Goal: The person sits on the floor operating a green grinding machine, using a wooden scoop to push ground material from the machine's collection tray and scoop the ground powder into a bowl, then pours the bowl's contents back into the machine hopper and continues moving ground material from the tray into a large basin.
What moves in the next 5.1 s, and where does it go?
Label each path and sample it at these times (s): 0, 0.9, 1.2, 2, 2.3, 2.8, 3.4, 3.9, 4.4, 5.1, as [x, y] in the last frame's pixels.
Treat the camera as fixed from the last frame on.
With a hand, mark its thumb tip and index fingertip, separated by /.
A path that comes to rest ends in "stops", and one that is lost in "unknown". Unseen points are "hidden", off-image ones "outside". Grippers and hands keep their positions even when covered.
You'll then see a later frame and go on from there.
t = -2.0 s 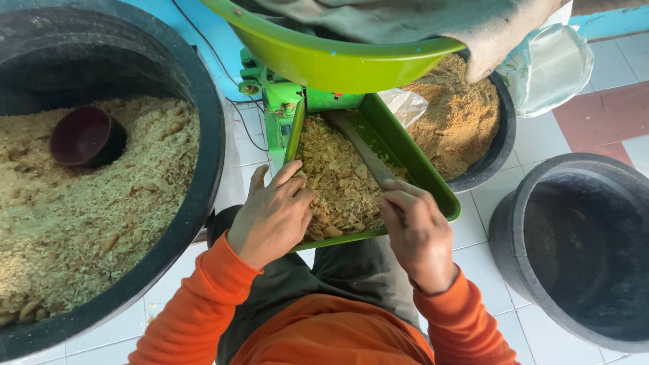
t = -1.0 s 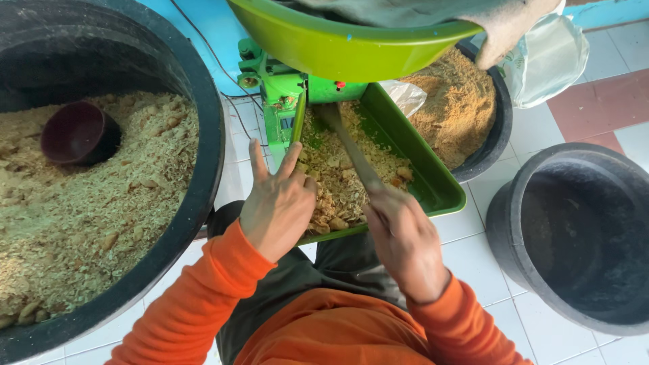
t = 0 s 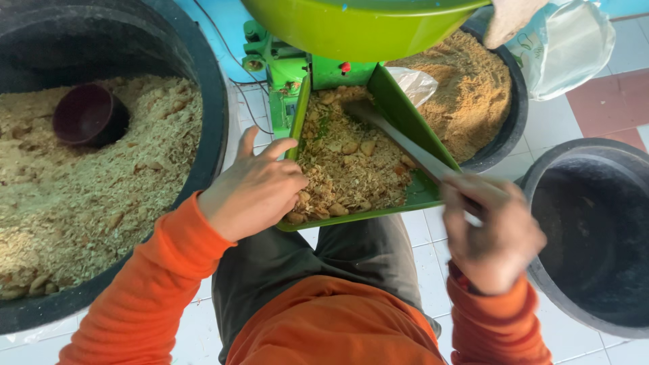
long wooden spatula: [421, 155] [488, 191] [427, 153] [415, 146] [460, 169] [488, 198] [401, 182] [373, 154] [379, 163] [558, 229]
batch of coarse tan crumbs: [347, 167] [345, 172] [345, 170] [347, 166] [345, 172] [339, 179] [341, 173] [340, 168] [347, 165] [367, 148]
left hand: [290, 195]/[292, 192] [318, 136]/[319, 141] [309, 127]/[322, 123] [313, 123]/[320, 121] [337, 126]/[333, 131] [340, 122]/[335, 124] [322, 120]/[321, 113] [262, 176]/[262, 174] [273, 183]/[272, 166] [365, 195]/[373, 198]
right hand: [439, 176]/[457, 172] [543, 222]/[565, 214] [455, 181]/[476, 181] [439, 178]/[457, 170] [520, 204]/[555, 210] [568, 239]/[589, 240] [440, 226]/[466, 225] [389, 207]/[406, 203] [395, 200]/[412, 198] [627, 288]/outside

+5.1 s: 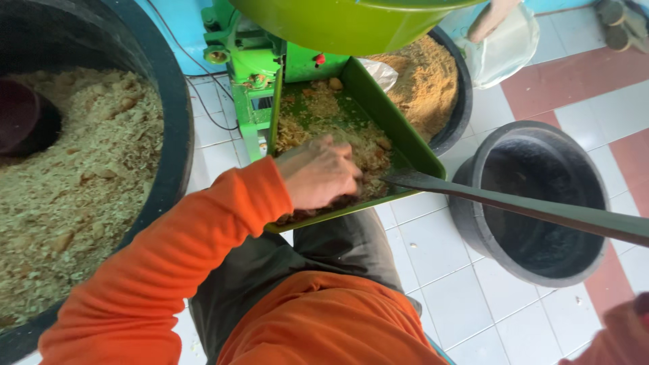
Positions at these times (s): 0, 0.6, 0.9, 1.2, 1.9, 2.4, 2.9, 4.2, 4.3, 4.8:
long wooden spatula: [517, 205] [418, 151] [410, 155] [396, 150] [380, 143] [423, 155] [365, 135] [373, 149] [358, 133] [361, 159]
batch of coarse tan crumbs: [335, 140] [315, 149] [318, 151] [316, 153] [316, 145] stops
left hand: [339, 187]/[346, 190] [281, 159]/[275, 168] [288, 139]/[279, 151] [286, 131]/[281, 141] [302, 140]/[287, 143] [301, 144]/[294, 136] [301, 140]/[293, 133] [278, 148]/[279, 142] [282, 149]/[284, 134] [296, 159]/[282, 160]
right hand: [575, 249]/[601, 244] [468, 179]/[490, 179] [458, 177]/[485, 177] [438, 176]/[460, 176] [412, 173]/[432, 171] [471, 179]/[489, 180] [386, 174]/[401, 170] [402, 188]/[421, 186] [383, 183]/[398, 177] [391, 195]/[413, 191]

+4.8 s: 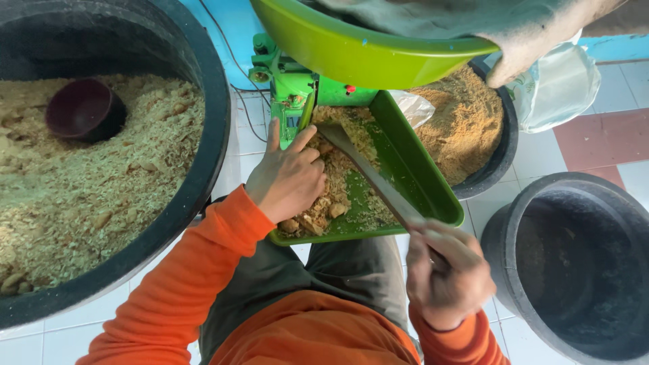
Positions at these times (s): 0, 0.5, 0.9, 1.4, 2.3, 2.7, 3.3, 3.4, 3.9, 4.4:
long wooden spatula: [380, 187] [370, 166] [397, 213] [367, 182] [423, 215] [367, 171] [381, 169] [373, 157] [410, 171] [386, 168]
left hand: [320, 178]/[307, 177] [288, 202]/[282, 209] [307, 155]/[301, 162] [299, 189]/[292, 193] [317, 138]/[314, 144] [311, 203]/[298, 197] [313, 171]/[315, 172] [313, 167]/[314, 168] [325, 145]/[318, 148] [314, 165]/[314, 164]
right hand: [406, 227]/[428, 227] [389, 214]/[405, 212] [434, 252]/[455, 251] [384, 212]/[402, 214] [485, 261]/[511, 265] [385, 224]/[402, 221] [404, 210]/[419, 208] [387, 200]/[399, 195] [436, 222]/[452, 219] [403, 209]/[416, 204]

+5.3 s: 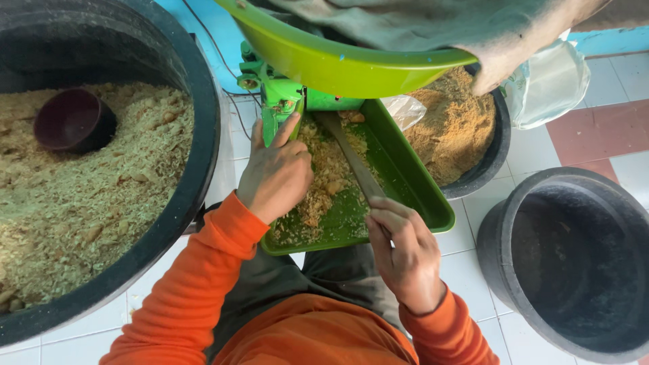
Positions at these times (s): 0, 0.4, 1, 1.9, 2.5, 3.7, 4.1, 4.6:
long wooden spatula: [360, 169] [361, 171] [391, 179] [511, 221] [507, 228] [487, 207] [486, 207] [495, 219]
batch of coarse tan crumbs: [324, 174] [326, 174] [334, 172] [326, 148] [303, 198] [328, 143] [332, 130] [328, 140]
left hand: [304, 167]/[299, 173] [306, 173]/[296, 177] [315, 176]/[309, 176] [389, 222]/[417, 225] [335, 155]/[349, 140] [313, 218]/[306, 214] [332, 198]/[323, 201] [334, 210]/[328, 206]
right hand: [374, 227]/[383, 223] [373, 220]/[380, 214] [412, 213]/[425, 213] [646, 304]/outside [640, 300]/outside [566, 291]/[580, 295] [553, 294]/[568, 299] [557, 295]/[575, 300]

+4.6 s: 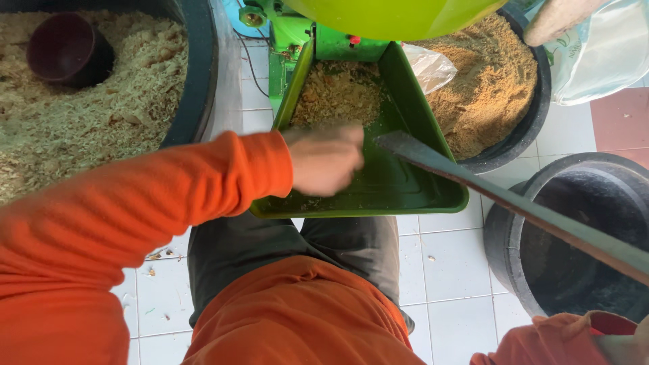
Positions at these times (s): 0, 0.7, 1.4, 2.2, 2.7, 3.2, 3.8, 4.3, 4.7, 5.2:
long wooden spatula: [512, 203] [403, 129] [395, 168] [431, 236] [363, 154] [466, 201] [444, 160] [400, 167] [463, 184] [439, 163]
batch of coarse tan crumbs: [340, 96] [335, 100] [332, 97] [338, 101] [348, 92] [371, 80] [347, 85] [332, 80] [361, 71] hidden
left hand: [338, 174]/[333, 170] [310, 153]/[304, 149] [322, 151]/[312, 155] [313, 160]/[313, 151] [332, 160]/[326, 160] [349, 125]/[345, 127] [336, 154]/[325, 155] [329, 145]/[324, 147] [327, 146]/[321, 149] [325, 147]/[318, 151]
right hand: [564, 291]/[583, 298] [424, 179]/[439, 177] [428, 204]/[440, 209] [494, 308]/[527, 312] [381, 193]/[392, 193] [516, 259]/[545, 267] [481, 213]/[504, 220] [438, 194]/[456, 196] [523, 261]/[545, 267] [472, 184]/[489, 191]

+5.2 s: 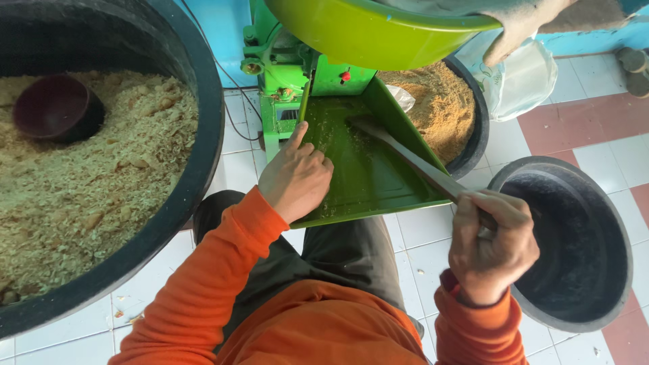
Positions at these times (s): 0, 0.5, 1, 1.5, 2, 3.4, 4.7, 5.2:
long wooden spatula: [426, 168] [446, 155] [432, 153] [460, 176] [521, 198] [344, 59] [292, 43] [341, 41]
left hand: [318, 173]/[311, 178] [310, 145]/[320, 117] [296, 142]/[295, 110] [308, 163]/[316, 147] [351, 162]/[342, 130] [335, 91]/[337, 84] [291, 86]/[293, 71] [333, 97]/[337, 87]
right hand: [455, 182]/[471, 184] [549, 189]/[547, 198] [529, 176]/[527, 191] [556, 203]/[560, 210] outside [414, 173]/[396, 181] [337, 130]/[337, 102] [358, 143]/[352, 125]

